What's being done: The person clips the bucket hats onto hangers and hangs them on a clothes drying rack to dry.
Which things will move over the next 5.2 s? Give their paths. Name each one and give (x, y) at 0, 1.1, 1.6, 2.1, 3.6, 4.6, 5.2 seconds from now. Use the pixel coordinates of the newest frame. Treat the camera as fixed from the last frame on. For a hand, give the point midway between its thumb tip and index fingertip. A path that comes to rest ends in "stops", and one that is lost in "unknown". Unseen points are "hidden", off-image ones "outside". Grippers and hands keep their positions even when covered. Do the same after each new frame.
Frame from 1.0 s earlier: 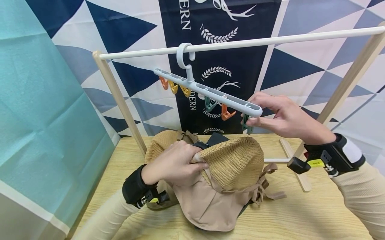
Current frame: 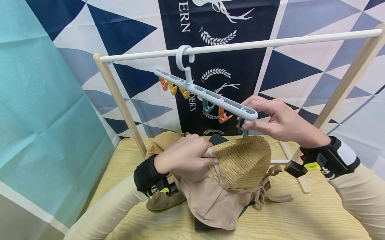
left hand: (216, 161) (221, 156) (222, 153) stops

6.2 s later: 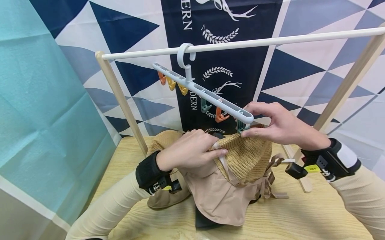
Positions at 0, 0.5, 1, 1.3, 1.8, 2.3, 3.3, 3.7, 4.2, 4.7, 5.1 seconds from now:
right hand: (247, 130) (244, 134) (240, 133) (247, 127) (262, 120) (273, 120) (281, 136) (283, 139) (288, 143) (284, 146) (280, 146)

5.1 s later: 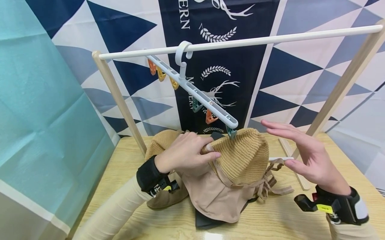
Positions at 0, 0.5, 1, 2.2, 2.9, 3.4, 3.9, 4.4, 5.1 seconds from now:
left hand: (218, 155) (220, 150) (223, 142) (187, 121) (178, 125) (174, 127) (170, 126) (157, 124) (160, 133)
right hand: (278, 145) (270, 140) (267, 137) stops

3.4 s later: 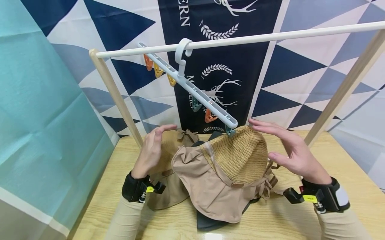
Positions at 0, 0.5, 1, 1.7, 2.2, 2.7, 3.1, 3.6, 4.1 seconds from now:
left hand: (175, 128) (170, 126) (157, 125) (159, 134) (158, 149) (157, 156) (159, 163) stops

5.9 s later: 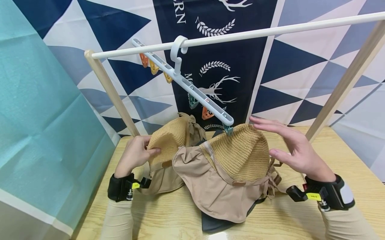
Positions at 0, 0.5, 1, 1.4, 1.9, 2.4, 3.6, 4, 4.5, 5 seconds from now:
straw bucket hat with khaki brim: (170, 154) (171, 148) (172, 141) (170, 135) (170, 134) (171, 135) (178, 134) (183, 131) (188, 131) (193, 129)
left hand: (166, 148) (165, 146) (162, 142) (157, 138) (158, 138) (158, 139) (166, 133) (172, 129) (179, 124) (184, 122)
right hand: (267, 138) (267, 138) (267, 138) (267, 138) (269, 136) (273, 125) (257, 105) (253, 106) (247, 109) (236, 109)

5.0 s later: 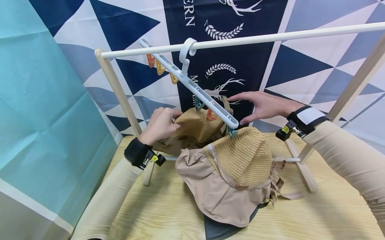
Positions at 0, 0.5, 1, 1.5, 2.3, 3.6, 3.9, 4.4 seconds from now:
straw bucket hat with khaki brim: (197, 130) (201, 129) (204, 129) (205, 130) (208, 127) (205, 130) (205, 130) (201, 127)
left hand: (188, 123) (195, 123) (198, 123) (198, 125) (195, 134) (191, 129) (189, 128) (183, 125)
right hand: (241, 112) (232, 113) (232, 116) (235, 116) (241, 111) (243, 119) (241, 118) (239, 107)

